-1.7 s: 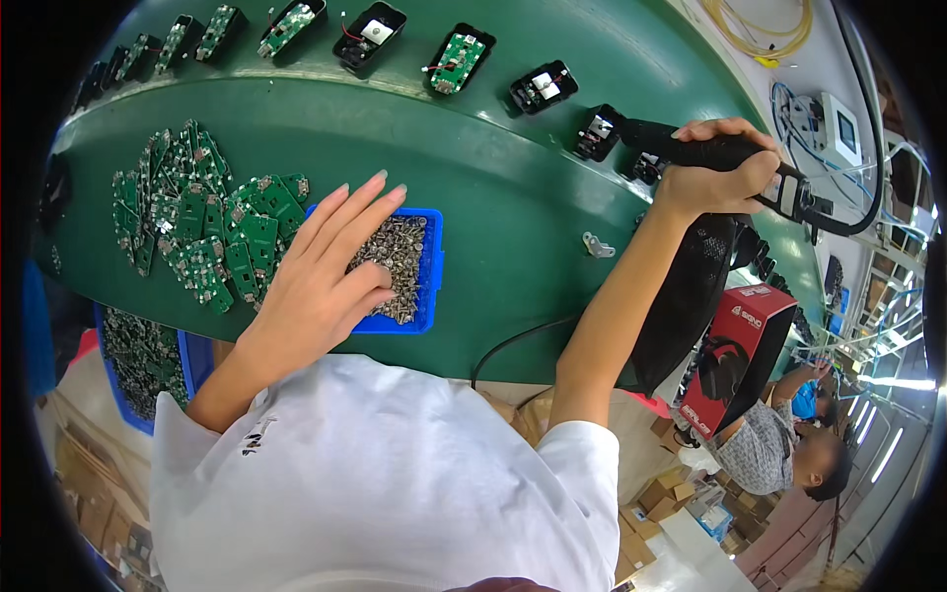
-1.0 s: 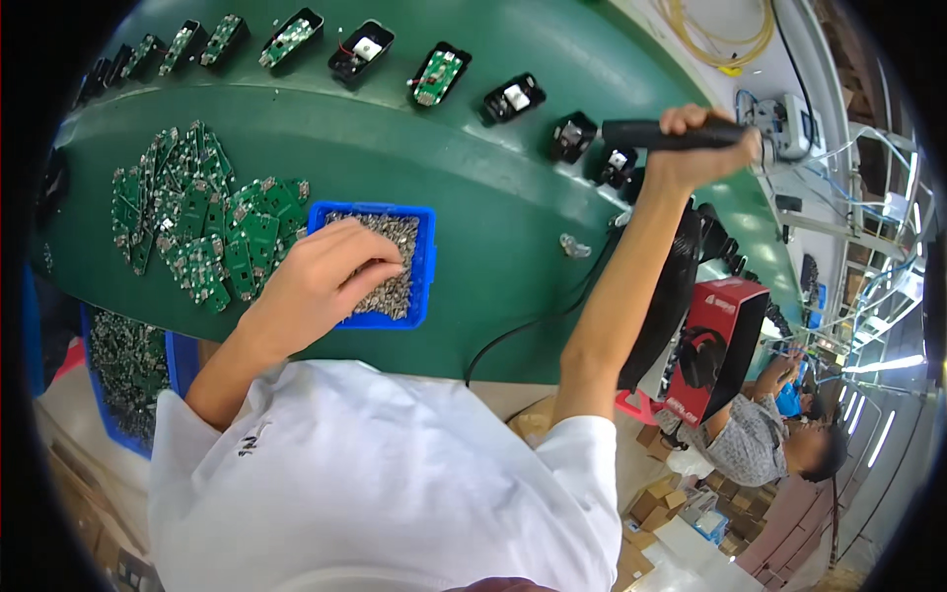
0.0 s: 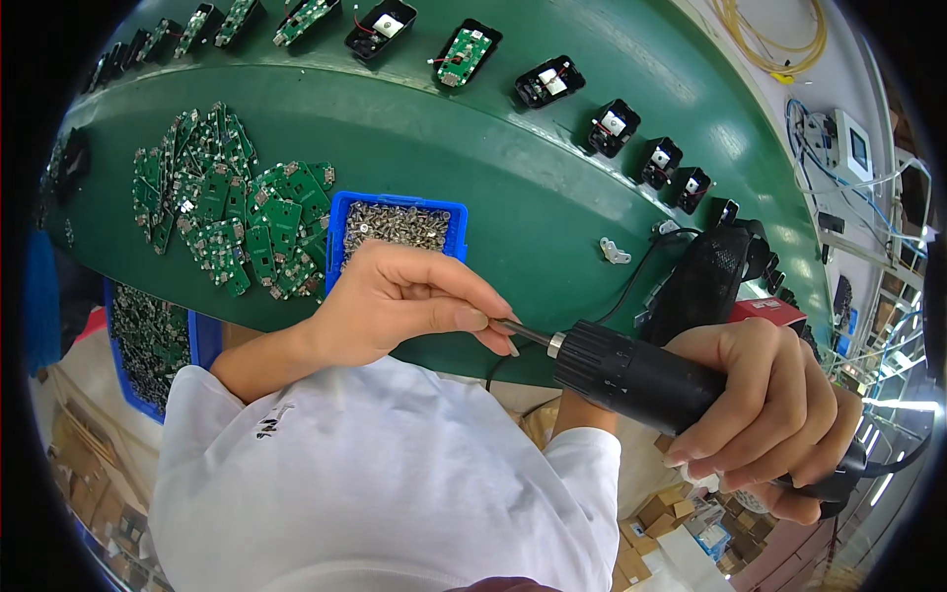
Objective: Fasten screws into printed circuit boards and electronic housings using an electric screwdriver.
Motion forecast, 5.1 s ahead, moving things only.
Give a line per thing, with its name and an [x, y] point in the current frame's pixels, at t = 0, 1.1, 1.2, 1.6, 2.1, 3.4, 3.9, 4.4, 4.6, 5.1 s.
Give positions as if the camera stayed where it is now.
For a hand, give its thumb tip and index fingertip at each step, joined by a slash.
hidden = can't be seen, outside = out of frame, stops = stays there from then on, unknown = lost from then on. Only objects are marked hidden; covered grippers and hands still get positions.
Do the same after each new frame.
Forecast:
black electric screwdriver: [695, 403] [764, 204] [756, 188] [744, 178] [715, 109] [744, 189] [792, 418] [853, 375] [825, 364] [741, 393]
small silver screw: hidden hidden hidden hidden hidden hidden [445, 310] [450, 321] [441, 308] [485, 322]
left hand: [472, 332]/[499, 315] [408, 278]/[402, 268] [408, 278]/[400, 270] [413, 275]/[402, 270] [415, 272]/[404, 265] [410, 285]/[403, 274] [419, 308]/[432, 301] [419, 314]/[432, 310] [417, 302]/[427, 297] [453, 319]/[460, 305]
right hand: [790, 532]/[800, 483] [835, 246]/[804, 188] [827, 226]/[795, 175] [812, 200]/[779, 159] [749, 71]/[704, 55] [832, 249]/[798, 175] [829, 570]/[844, 544] unknown

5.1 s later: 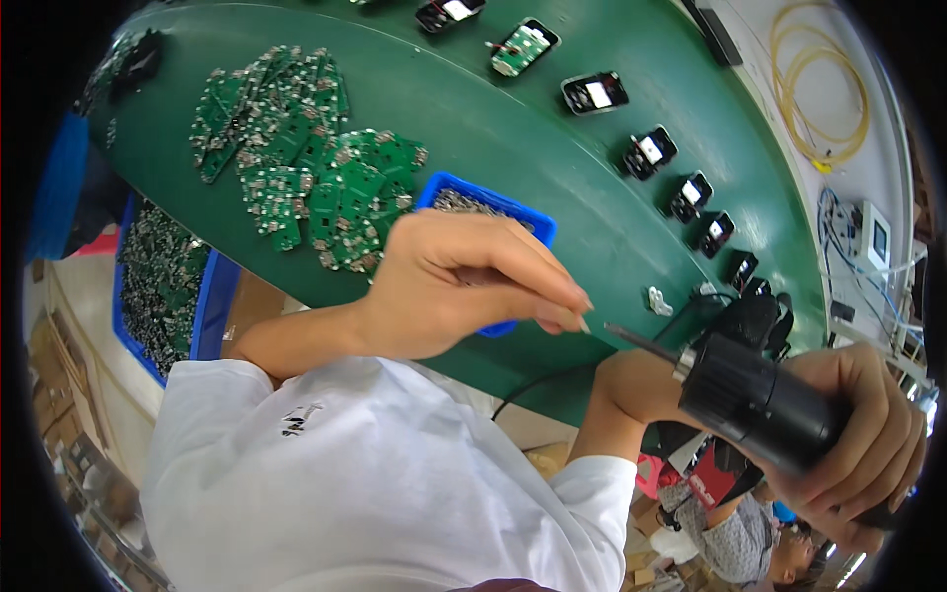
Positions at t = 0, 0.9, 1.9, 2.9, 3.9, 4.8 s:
black electric screwdriver: [784, 419] [775, 409] [816, 420] [824, 418] [832, 290] [801, 236]
green circuit board: [392, 151] [392, 151] [456, 122] [598, 58] [548, 58] [548, 58]
small silver screw: [584, 326] [569, 332] [704, 296] [715, 277] [714, 192] [714, 205]
left hand: [547, 320]/[569, 303] [575, 378]/[605, 300] [452, 144]/[459, 121] [567, 71]/[610, 25] [472, 296]/[482, 291] [483, 288]/[499, 289]

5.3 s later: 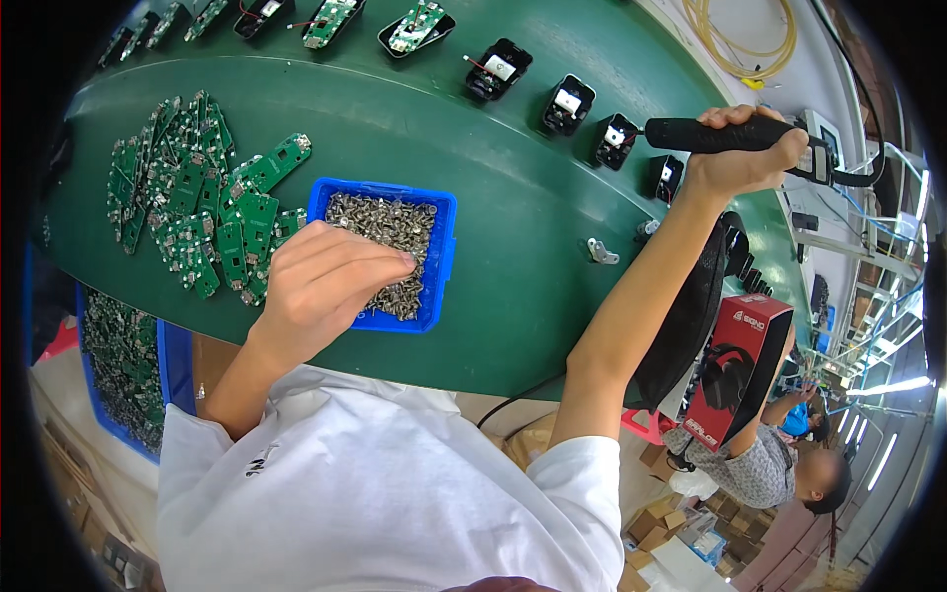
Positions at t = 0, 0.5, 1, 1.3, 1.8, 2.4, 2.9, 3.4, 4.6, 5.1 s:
black electric screwdriver: [725, 136] [711, 135] [703, 149] [751, 171] [817, 283] [817, 296] [746, 385] [750, 398] [749, 164] [740, 158]
small silver screw: hidden hidden hidden hidden hidden hidden [495, 336] [532, 379] hidden hidden
left hand: [392, 276]/[405, 272] [391, 278]/[404, 273] [398, 282]/[412, 275] [393, 283]/[407, 274] [392, 278]/[406, 268] [390, 276]/[404, 264] [460, 343]/[474, 324] [500, 393]/[525, 370] [433, 283]/[431, 266] [434, 280]/[432, 266]
right hand: [803, 143]/[757, 114] [782, 135]/[736, 113] [768, 166]/[714, 126] [846, 228]/[801, 137] [848, 502]/[901, 348] [872, 466]/[891, 357] [874, 518]/[904, 428] [867, 511]/[903, 441] [808, 157]/[784, 141] [803, 155]/[778, 140]

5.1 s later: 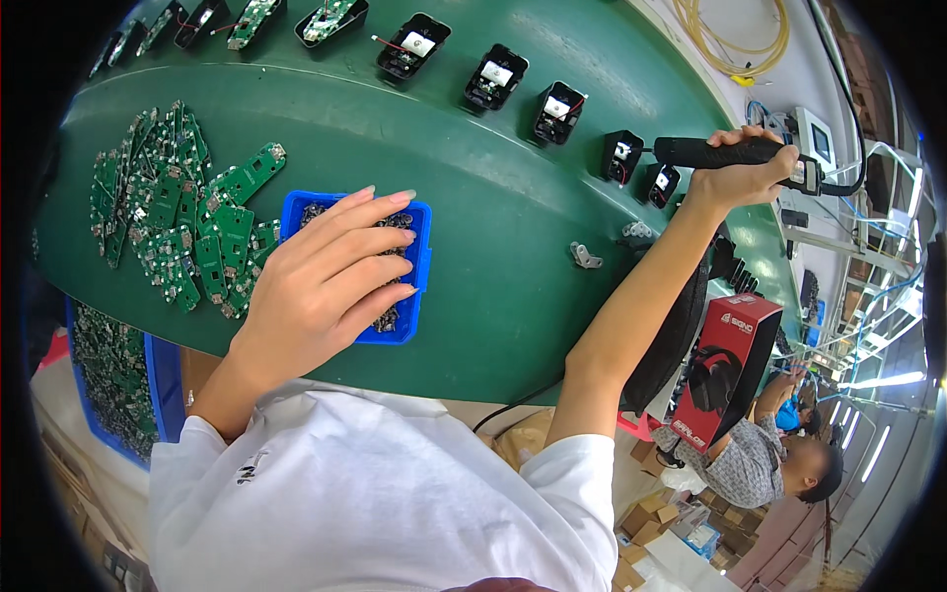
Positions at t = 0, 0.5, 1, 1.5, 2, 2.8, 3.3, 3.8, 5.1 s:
black electric screwdriver: [725, 154] [716, 160] [702, 149] [786, 199] [801, 334] [683, 355] [680, 380] [752, 344] [796, 379]
green circuit board: [253, 172] [253, 172] [253, 172] [253, 172] [253, 172] [253, 172] [253, 172] [253, 172] [554, 72]
black plastic housing: [621, 155] [603, 140] [599, 135] [596, 127] stops
small silver screw: hidden hidden hidden hidden hidden [443, 333] [459, 383] [460, 262] [668, 236]
left hand: [406, 287]/[402, 273] [405, 291]/[400, 273] [399, 296]/[400, 275] [375, 290]/[369, 292] [383, 283]/[381, 284] [435, 333]/[439, 318] [432, 392]/[445, 375] [334, 228]/[325, 170] [577, 51]/[573, 59]
right hand: [792, 151]/[765, 135] [788, 169]/[752, 139] [751, 150]/[708, 124] [879, 287]/[850, 188] [812, 550]/[874, 438] [878, 479]/[894, 386] [870, 499]/[886, 409] unknown

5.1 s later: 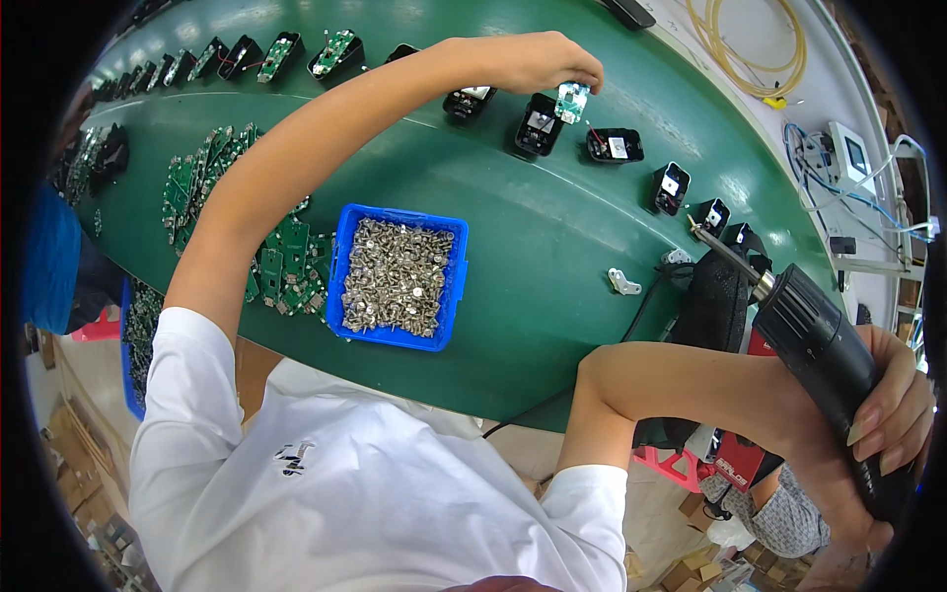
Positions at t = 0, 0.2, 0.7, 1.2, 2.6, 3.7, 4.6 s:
black electric screwdriver: [823, 359] [830, 367] [828, 371] [820, 367] hidden [747, 137] [735, 141]
green circuit board: [571, 102] [559, 104] [539, 127] [521, 135] hidden [492, 111] [492, 111]
small silver screw: [666, 224] [688, 224] [684, 225] [686, 220] hidden hidden hidden
left hand: [586, 79]/[586, 87] [580, 85]/[577, 91] [571, 110]/[569, 117] [543, 117]/[545, 119] [495, 280]/[528, 265] [420, 292]/[425, 279] [426, 280]/[430, 275]

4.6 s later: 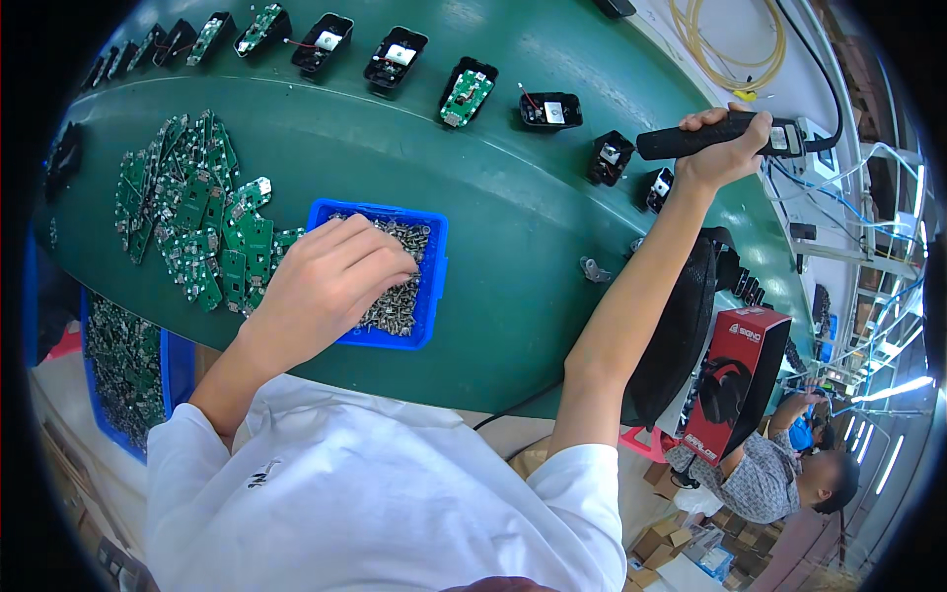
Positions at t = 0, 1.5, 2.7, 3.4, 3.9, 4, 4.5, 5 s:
black electric screwdriver: [710, 138] [775, 194] [713, 364] [735, 166] [725, 166] [723, 166] [723, 183] [712, 173]
small silver screw: hidden [404, 262] [476, 322] hidden hidden hidden hidden hidden
left hand: [400, 276]/[405, 271] [377, 265]/[390, 241] [463, 350]/[489, 304] [400, 284]/[383, 280] [404, 281]/[389, 275] [405, 282]/[390, 276] [402, 293]/[392, 285] [399, 299]/[394, 293]
right hand: [765, 119]/[733, 105] [899, 255]/[884, 189] [865, 499]/[894, 421] [796, 142]/[779, 139] [780, 141]/[763, 139] [775, 144]/[756, 140] [765, 174]/[731, 152] [762, 177]/[716, 147]

